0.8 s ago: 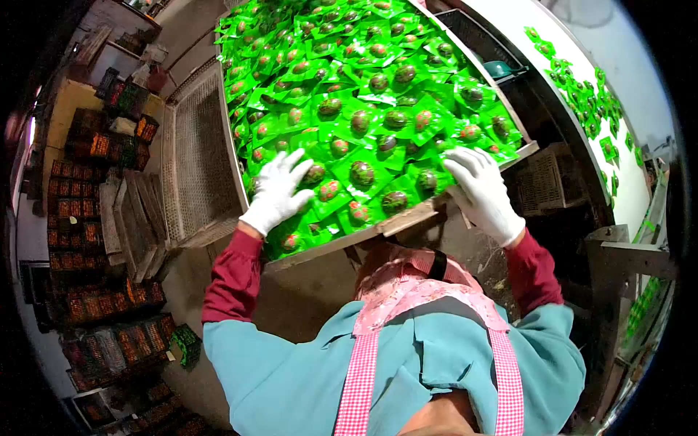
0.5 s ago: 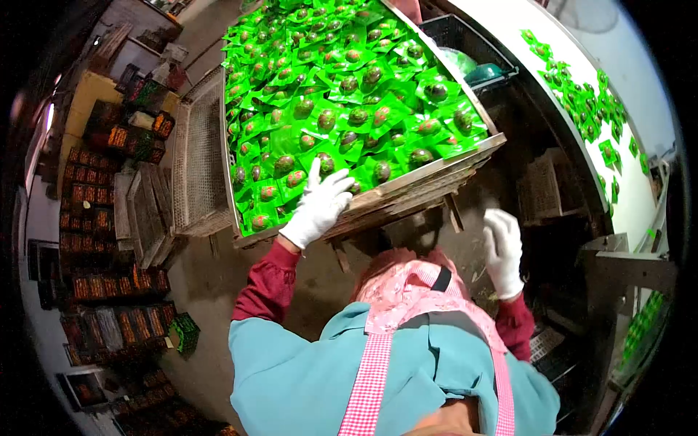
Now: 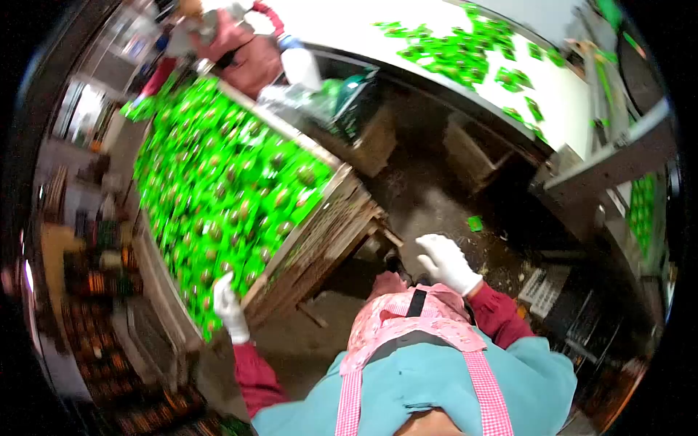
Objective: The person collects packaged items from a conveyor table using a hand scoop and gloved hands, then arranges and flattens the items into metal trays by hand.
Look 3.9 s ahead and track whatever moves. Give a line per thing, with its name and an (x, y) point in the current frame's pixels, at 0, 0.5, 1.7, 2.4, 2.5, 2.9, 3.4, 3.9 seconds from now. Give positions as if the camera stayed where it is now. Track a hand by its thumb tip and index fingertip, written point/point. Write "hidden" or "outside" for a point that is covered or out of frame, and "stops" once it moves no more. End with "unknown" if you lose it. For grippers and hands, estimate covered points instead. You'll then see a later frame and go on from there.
bunch of green egg packets: (449, 68) (449, 68) (445, 60) (444, 34) (437, 23) (271, 30) (210, 229) hidden
left hand: (228, 285)/(231, 275) (221, 246)/(212, 230) (441, 63)/(434, 43) (448, 30)/(436, 12) (443, 20)/(428, 1) (287, 19)/(260, 0) (191, 259)/(159, 241) (183, 317)/(178, 310)
right hand: (421, 258)/(420, 240) (436, 183)/(444, 164) (455, 71)/(452, 51) (453, 47)/(447, 25) (447, 38)/(438, 13) (304, 40)/(273, 9) (265, 201)/(215, 175) (311, 211)/(253, 193)

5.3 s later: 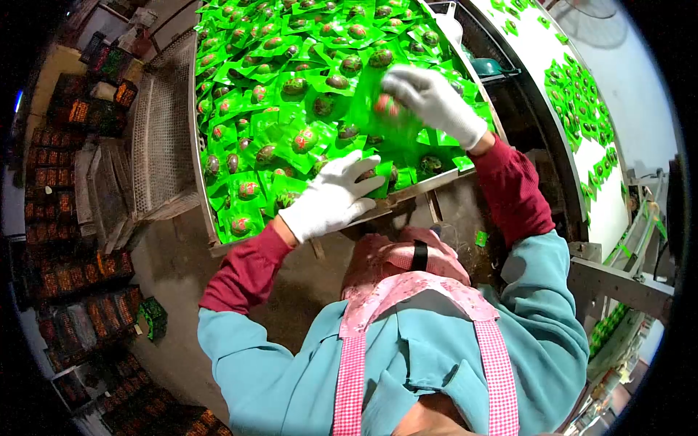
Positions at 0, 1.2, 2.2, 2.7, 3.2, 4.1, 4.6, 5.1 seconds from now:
green egg packet with red label: (387, 109) (387, 146) hidden hidden hidden hidden hidden hidden
green egg packet: hidden hidden hidden (570, 121) (544, 70) hidden hidden hidden
left hand: (370, 202)/(376, 176) (360, 142)/(371, 114) (347, 145)/(351, 102) (355, 138)/(355, 94) (353, 135)/(356, 94) (357, 135)/(355, 96) (350, 132)/(353, 95) (349, 132)/(349, 95)
right hand: (383, 90)/(387, 90) (360, 93)/(357, 68) (517, 73)/(522, 65) (560, 124)/(564, 120) (546, 72)/(543, 65) (561, 107)/(572, 107) (569, 138)/(574, 132) (567, 151)/(566, 151)

